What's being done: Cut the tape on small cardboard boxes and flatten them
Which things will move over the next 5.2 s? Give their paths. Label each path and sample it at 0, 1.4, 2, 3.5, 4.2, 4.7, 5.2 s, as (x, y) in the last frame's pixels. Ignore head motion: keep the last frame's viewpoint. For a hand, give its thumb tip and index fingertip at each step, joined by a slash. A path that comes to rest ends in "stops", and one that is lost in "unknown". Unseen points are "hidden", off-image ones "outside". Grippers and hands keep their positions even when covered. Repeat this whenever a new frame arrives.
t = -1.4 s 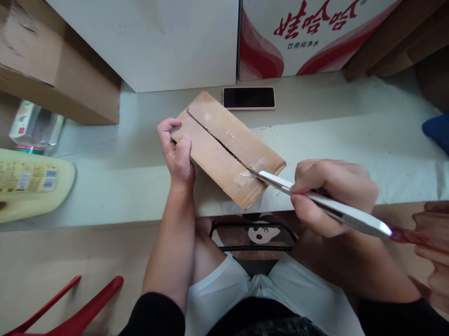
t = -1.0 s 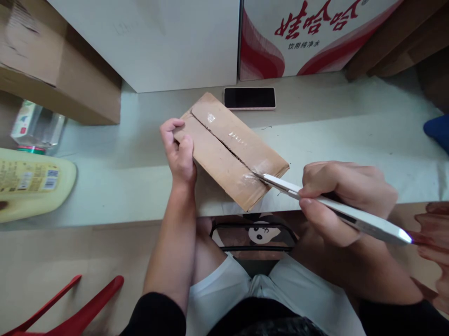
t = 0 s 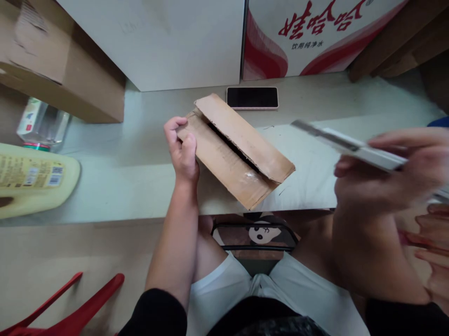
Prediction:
small brown cardboard box: (235, 151) (238, 147) (244, 124) (238, 134) (226, 125) outside outside
white utility knife: (368, 155) (306, 138) stops
left hand: (190, 138)/(183, 124) (172, 121)/(200, 134) (183, 129)/(204, 131) unknown
right hand: (428, 150)/(359, 157) (306, 168)/(268, 148) (269, 159)/(281, 142) (323, 131)/(310, 125) unknown

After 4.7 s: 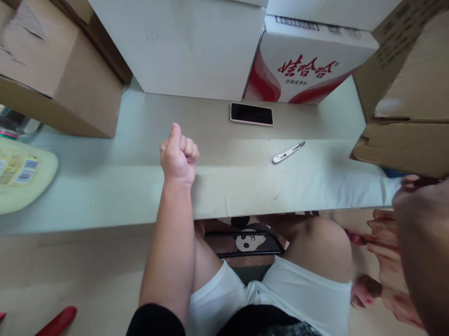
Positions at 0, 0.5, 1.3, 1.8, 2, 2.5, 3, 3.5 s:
small brown cardboard box: (414, 117) (390, 60) (372, 76) (361, 85) stops
small brown cardboard box: (56, 75) (56, 75) (56, 75) (56, 75) (56, 75) (71, 75) (216, 181) (230, 161)
left hand: (177, 119)/(173, 156) (187, 128)/(178, 157) (189, 140)/(174, 159) (145, 153)/(133, 177) (129, 153)/(117, 179) (77, 152)/(86, 179) (20, 144)/(102, 138) (175, 131)/(184, 136)
right hand: outside (358, 87)/(362, 81) (337, 102)/(342, 90) (178, 115)/(166, 106) (67, 99)/(40, 85) (62, 118)/(67, 129) (262, 206)/(261, 218) (267, 172)/(269, 147)

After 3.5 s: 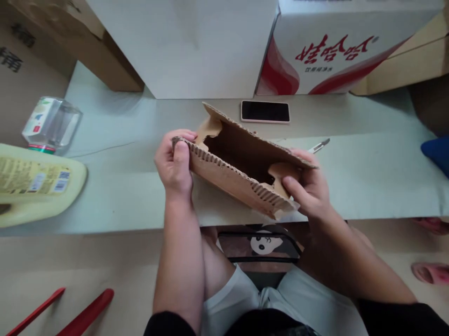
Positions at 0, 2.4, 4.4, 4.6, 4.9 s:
small brown cardboard box: (242, 163) (234, 133) (240, 157) stops
white utility knife: (318, 147) (318, 147) (297, 154) (288, 154) (288, 154)
left hand: (180, 142)/(192, 145) (181, 133)/(194, 136) (229, 149)/(223, 132) stops
right hand: (283, 181)/(285, 153) (315, 184)/(294, 148) (289, 177)/(290, 181) (287, 179)/(288, 175) (293, 169)/(295, 158)

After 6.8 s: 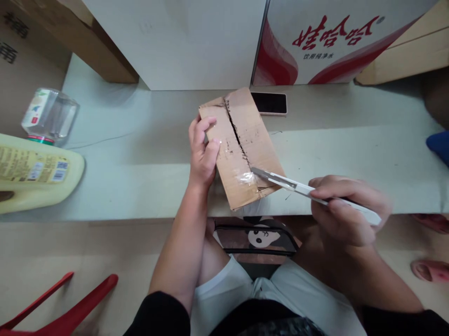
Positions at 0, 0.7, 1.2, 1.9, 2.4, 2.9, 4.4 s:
small brown cardboard box: (241, 149) (241, 149) (241, 149) (236, 147) (239, 139) (245, 140) (257, 138)
white utility knife: (316, 194) (320, 195) (314, 199) (354, 156) (317, 152) (314, 149) (323, 137)
left hand: (216, 143)/(214, 122) (217, 141)/(216, 123) (215, 142)/(214, 123) (204, 142)/(204, 122) (210, 139)/(205, 120) (204, 133)/(211, 132) (197, 132)/(197, 129)
right hand: (325, 202)/(308, 203) (324, 199)/(310, 203) (315, 203)/(305, 210) (380, 168)/(364, 168) (296, 161)/(307, 153) (294, 161)/(296, 152) (295, 168)/(287, 161)

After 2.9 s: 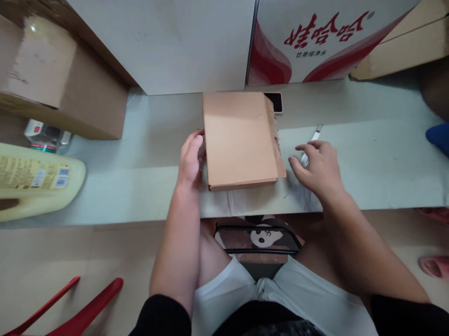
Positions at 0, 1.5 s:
small brown cardboard box: (241, 140) (252, 138)
white utility knife: (311, 147) (317, 134)
left hand: (199, 135)/(207, 134) (192, 135)/(192, 131)
right hand: (291, 159)/(293, 151) (290, 166)/(283, 159)

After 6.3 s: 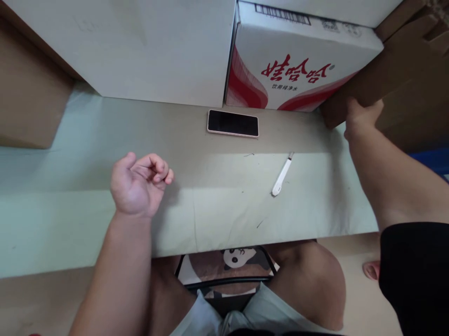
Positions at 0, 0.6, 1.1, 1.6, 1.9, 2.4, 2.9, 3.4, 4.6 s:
small brown cardboard box: hidden (372, 79) (360, 102) stops
small brown cardboard box: (28, 93) (28, 93) (28, 93) (28, 93) (28, 93) outside (202, 194) (217, 164) (213, 169)
left hand: (132, 146)/(158, 174) (129, 149)/(156, 176) (133, 162)/(114, 192) (13, 194)/(9, 222) outside outside outside (85, 171)/(133, 163) (153, 156)/(162, 148)

